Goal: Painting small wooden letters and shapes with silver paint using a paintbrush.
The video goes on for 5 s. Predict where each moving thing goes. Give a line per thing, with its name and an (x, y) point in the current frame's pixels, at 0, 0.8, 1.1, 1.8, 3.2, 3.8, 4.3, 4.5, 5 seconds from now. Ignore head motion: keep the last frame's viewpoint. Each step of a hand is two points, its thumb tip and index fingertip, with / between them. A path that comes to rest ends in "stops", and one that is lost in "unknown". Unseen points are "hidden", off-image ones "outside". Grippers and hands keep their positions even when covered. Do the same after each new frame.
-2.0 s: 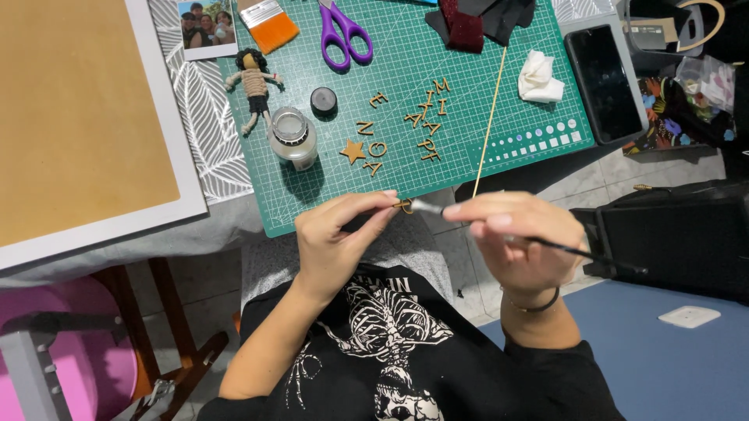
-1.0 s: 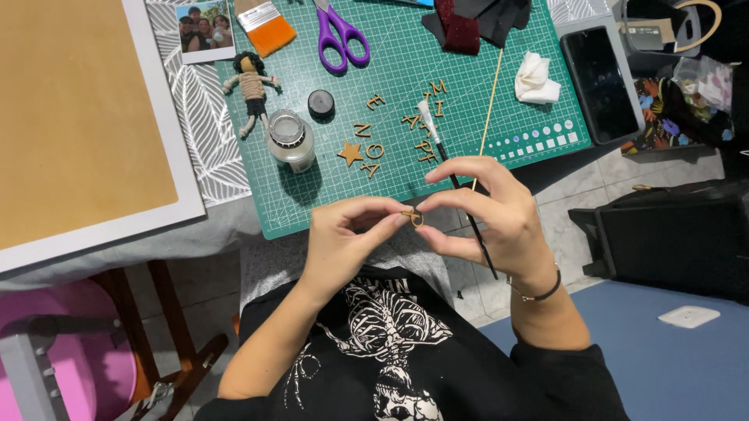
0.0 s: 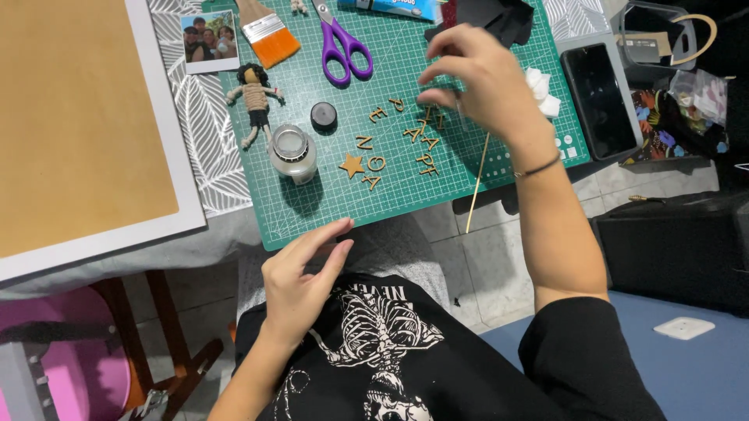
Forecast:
thin black-handled paintbrush: (433, 89) (430, 106) (432, 109) (429, 112) (440, 183) (545, 215) (512, 230) (519, 225) (508, 235)
wooden letter A: (413, 134) (413, 134) (412, 141) (405, 143) (400, 212) (392, 223) (390, 230) stops
left hand: (348, 242)/(346, 223) (367, 224)/(367, 214) (373, 213)/(374, 206) (371, 210)/(375, 203) (388, 207)/(389, 205) (382, 217)/(383, 214) (383, 223)/(385, 222) stops
right hand: (416, 101)/(428, 83) (410, 124)/(425, 124) (417, 136)/(425, 132) (416, 138)/(425, 133) (414, 190)/(422, 195) (514, 214)/(537, 202) (437, 230)/(433, 213) (444, 221)/(437, 206) (434, 229)/(428, 220)

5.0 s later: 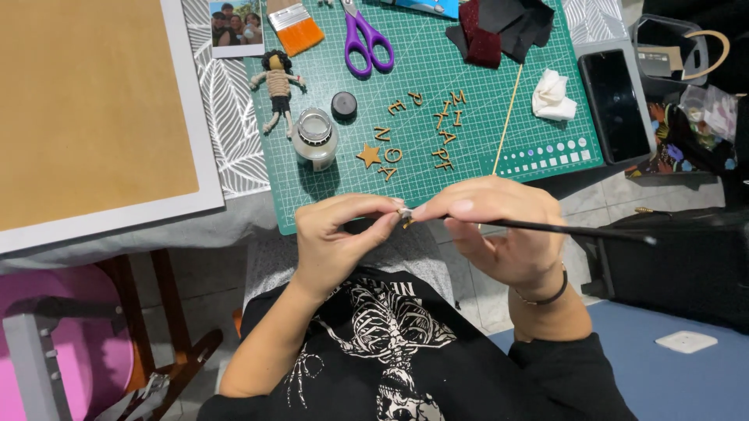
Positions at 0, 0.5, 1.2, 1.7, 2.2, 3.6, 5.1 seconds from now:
thin black-handled paintbrush: (529, 226) (537, 224) (548, 237) (553, 215) (530, 212) (539, 191) (555, 238)
right hand: (455, 218)/(451, 208) (472, 222)/(472, 208) (466, 244)/(464, 227) (475, 213)/(477, 210) (458, 217)/(464, 216) (467, 209)/(468, 196) (470, 260)/(473, 239)

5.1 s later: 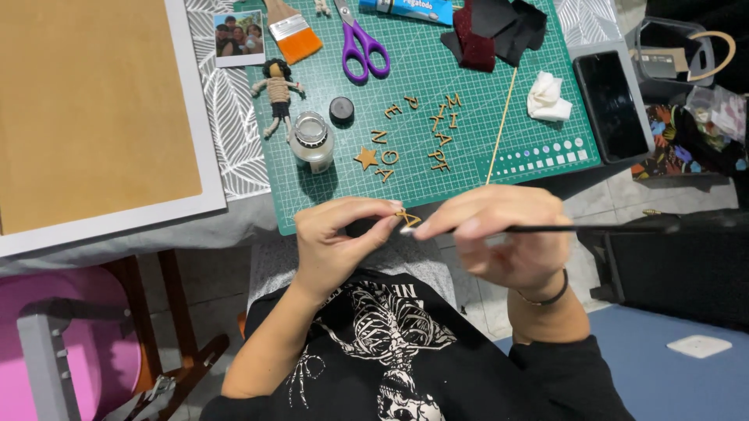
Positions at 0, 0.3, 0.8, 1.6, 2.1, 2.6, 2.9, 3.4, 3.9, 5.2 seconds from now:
thin black-handled paintbrush: (538, 229) (526, 236) (536, 211) (570, 201) (573, 238) (583, 164) (581, 233) (548, 239) (549, 246) (525, 263)
long wooden skewer: (496, 149) (496, 149) (496, 149) (496, 149) (521, 206) (634, 119) (619, 232) (599, 251) (607, 251) (558, 319)
left hand: (396, 217)/(394, 213) (397, 217)/(395, 214) (395, 216)/(393, 212) (403, 215)/(401, 212) (405, 216)/(403, 214) (405, 220)/(405, 215) (408, 226)/(408, 219) (406, 226)/(408, 220) (401, 218)/(402, 211) (402, 211)/(403, 208)
right hand: (458, 253)/(460, 232) (447, 246)/(449, 233) (464, 214)/(467, 215) (544, 193)/(522, 176) (525, 232)/(511, 223) (538, 136)/(559, 125) (684, 238)/(593, 231) (526, 244)/(550, 235) (529, 245)/(559, 233) (487, 276)/(483, 277)

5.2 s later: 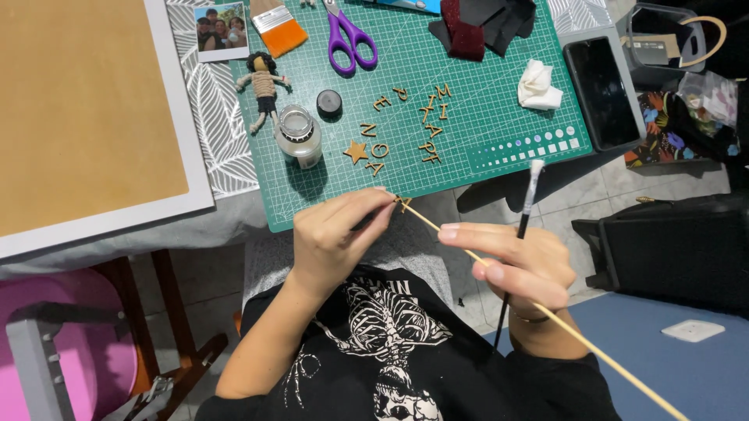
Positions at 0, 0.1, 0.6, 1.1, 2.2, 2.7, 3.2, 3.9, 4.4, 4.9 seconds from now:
thin black-handled paintbrush: (516, 255) (512, 256) (519, 252) (536, 258) (550, 261) (570, 264) (563, 271) (591, 259) (529, 166) (544, 159)
wooden letter A: (404, 203) (404, 204) (406, 205) (408, 208) (406, 214) (403, 216) (400, 224) (398, 225) (407, 214) (418, 203)
long wooden skewer: (548, 312) (542, 314) (561, 314) (575, 314) (583, 318) (597, 314) (590, 320) (594, 305) (491, 187) (491, 149)
left hand: (392, 206)/(394, 202) (392, 206)/(393, 202) (394, 207)/(398, 206) (392, 210)/(396, 209) (393, 209)/(393, 210) (387, 212)/(387, 207) (388, 221)/(384, 213) (386, 222)/(386, 217) (396, 213)/(394, 211) (405, 202)/(405, 201)
right hand: (479, 269)/(474, 270) (475, 267)/(469, 269) (480, 269)/(476, 270) (494, 278)/(497, 277) (518, 283)/(535, 282) (538, 306)/(550, 277) (526, 287)/(569, 296) (545, 272)/(575, 280) (498, 151)/(484, 149) (481, 161)/(480, 153)

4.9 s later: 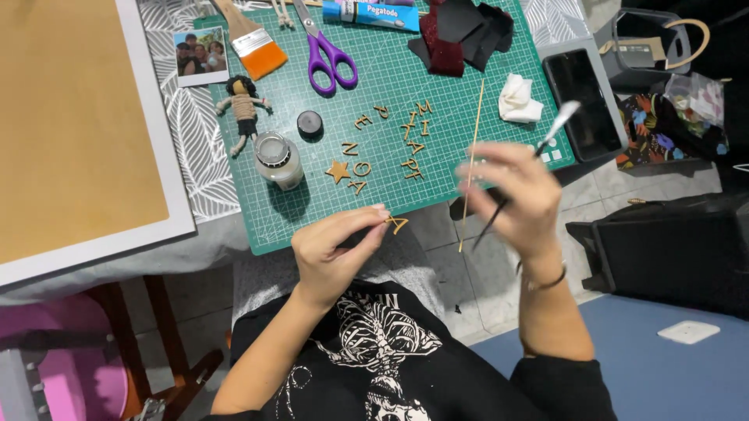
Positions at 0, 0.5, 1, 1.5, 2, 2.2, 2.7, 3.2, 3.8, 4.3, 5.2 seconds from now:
thin black-handled paintbrush: (523, 175) (464, 202) (462, 192) (433, 60) (440, 46) (440, 46) (486, 61) (472, 79) (486, 78) (411, 180) (363, 126)
wooden letter A: (398, 225) (402, 233) (406, 227) (395, 101) stops
wooden letter M: (424, 106) (424, 106) (424, 106) (424, 106) (424, 106) (424, 106) (424, 106) (424, 106) (430, 112) (339, 228) (262, 233)
left hand: (386, 223)/(385, 222) (394, 229)/(390, 229) (393, 223)/(394, 220) (335, 254)/(332, 241) (325, 262)/(322, 250) (325, 261)/(319, 249) (316, 268)/(320, 259) (340, 267)/(321, 248) (337, 257)/(327, 243) (352, 234)/(342, 212) (284, 239)/(271, 225)
right hand: (462, 178)/(460, 170) (395, 244)/(401, 213) (398, 231)/(404, 214) (394, 113)/(395, 100) (401, 116)/(409, 95) (401, 110)/(413, 102) (440, 102)/(438, 84) (433, 125)/(431, 107) (437, 120)/(443, 106) (358, 224)/(357, 213) (350, 126)/(368, 118)

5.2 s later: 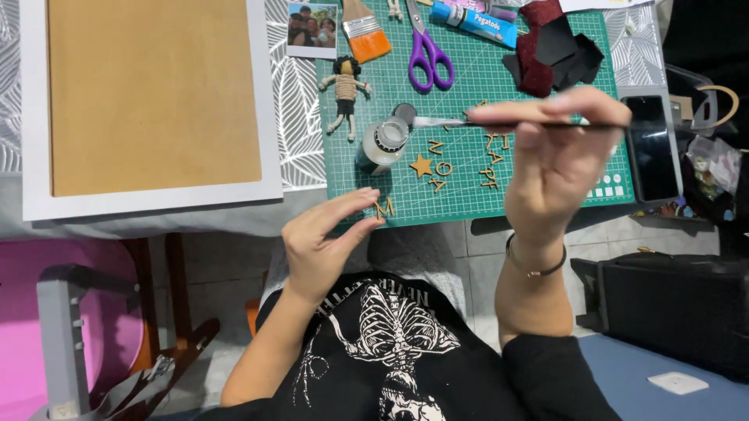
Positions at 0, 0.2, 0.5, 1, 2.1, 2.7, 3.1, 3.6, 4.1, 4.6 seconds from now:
thin black-handled paintbrush: (544, 125) (510, 101) (456, 98) (443, 95) (520, 65) (546, 164) (551, 185) (529, 82) (526, 132) (526, 224)
right hand: (534, 123)/(549, 118) (469, 108)/(480, 100) (418, 114)/(430, 99) (411, 114)/(423, 93) (487, 76)/(503, 58) (547, 163)/(545, 154) (488, 191)/(527, 175) (472, 100)/(496, 78) (490, 133)/(516, 115) (462, 217)/(489, 205)

